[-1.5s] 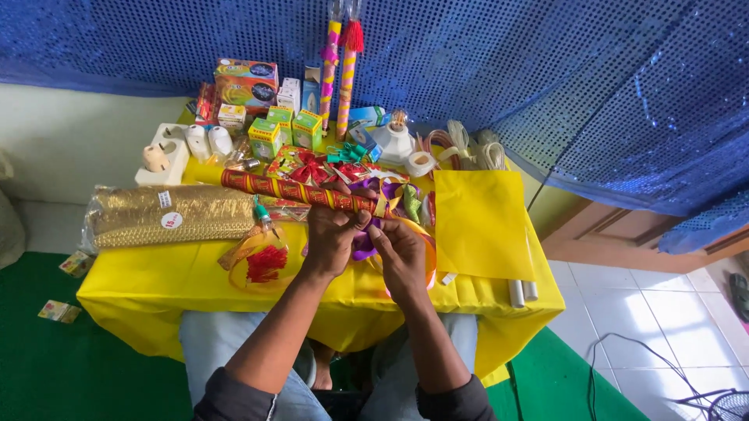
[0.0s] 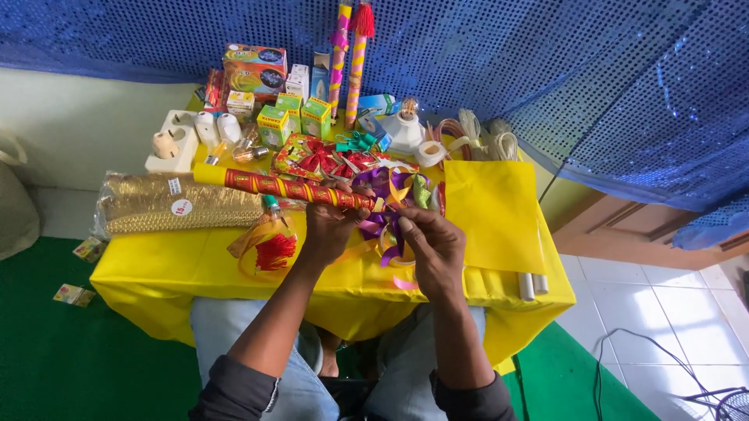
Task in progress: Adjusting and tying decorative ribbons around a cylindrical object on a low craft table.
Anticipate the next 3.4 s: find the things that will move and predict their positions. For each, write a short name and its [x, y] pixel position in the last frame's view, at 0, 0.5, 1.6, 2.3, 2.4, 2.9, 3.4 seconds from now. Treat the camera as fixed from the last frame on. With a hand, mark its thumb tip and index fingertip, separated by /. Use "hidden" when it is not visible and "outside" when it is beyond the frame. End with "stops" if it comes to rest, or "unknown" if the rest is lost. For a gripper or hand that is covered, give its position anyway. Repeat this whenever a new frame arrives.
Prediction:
red and gold tube with yellow tip: [293, 189] [297, 191] [311, 194] [304, 188] [304, 187] [300, 189] [296, 194]
golden-orange ribbon: [394, 240] [403, 253] [410, 253] [431, 223] stops
left hand: [376, 209]/[358, 191] [381, 232]/[363, 208] [384, 247]/[372, 222] [387, 232]/[369, 205] [385, 226]/[366, 201] [379, 213]/[361, 195] [374, 213]/[354, 198]
right hand: [401, 220]/[397, 211] [403, 212]/[411, 190] [407, 196]/[411, 200] [377, 231]/[372, 242] [379, 230]/[374, 247] [380, 228]/[373, 237] [382, 230]/[371, 232]

